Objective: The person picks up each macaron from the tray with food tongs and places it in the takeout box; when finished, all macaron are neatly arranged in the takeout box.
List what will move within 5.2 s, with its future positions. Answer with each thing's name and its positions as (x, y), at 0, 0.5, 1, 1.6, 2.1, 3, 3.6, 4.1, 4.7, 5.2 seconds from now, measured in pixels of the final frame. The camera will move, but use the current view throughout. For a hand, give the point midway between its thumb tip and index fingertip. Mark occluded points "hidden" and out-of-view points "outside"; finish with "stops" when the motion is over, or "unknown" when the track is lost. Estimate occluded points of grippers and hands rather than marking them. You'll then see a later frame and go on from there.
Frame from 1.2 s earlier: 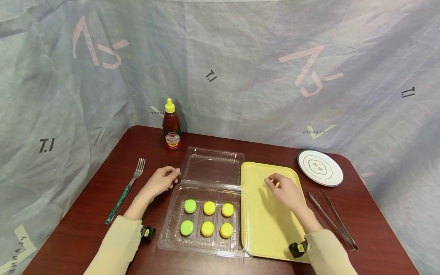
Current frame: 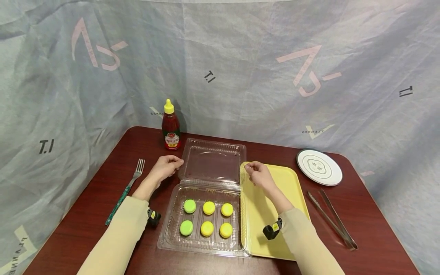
clear plastic hinged takeout box: (209, 193) (210, 190) (210, 195) (207, 212) (206, 218) stops
left hand: (184, 162) (182, 159) (177, 166) (172, 185) (172, 204) (172, 212) (171, 224) stops
right hand: (248, 167) (252, 165) (256, 174) (258, 195) (254, 214) (250, 222) (250, 234) stops

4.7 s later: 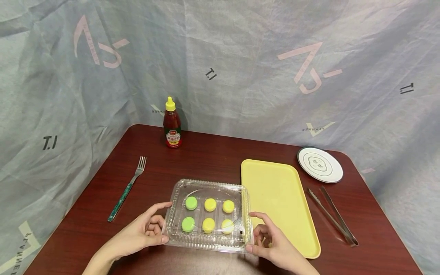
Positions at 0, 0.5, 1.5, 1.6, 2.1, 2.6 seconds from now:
left hand: (172, 221) (170, 222) (166, 244) stops
right hand: (250, 231) (252, 233) (254, 255) stops

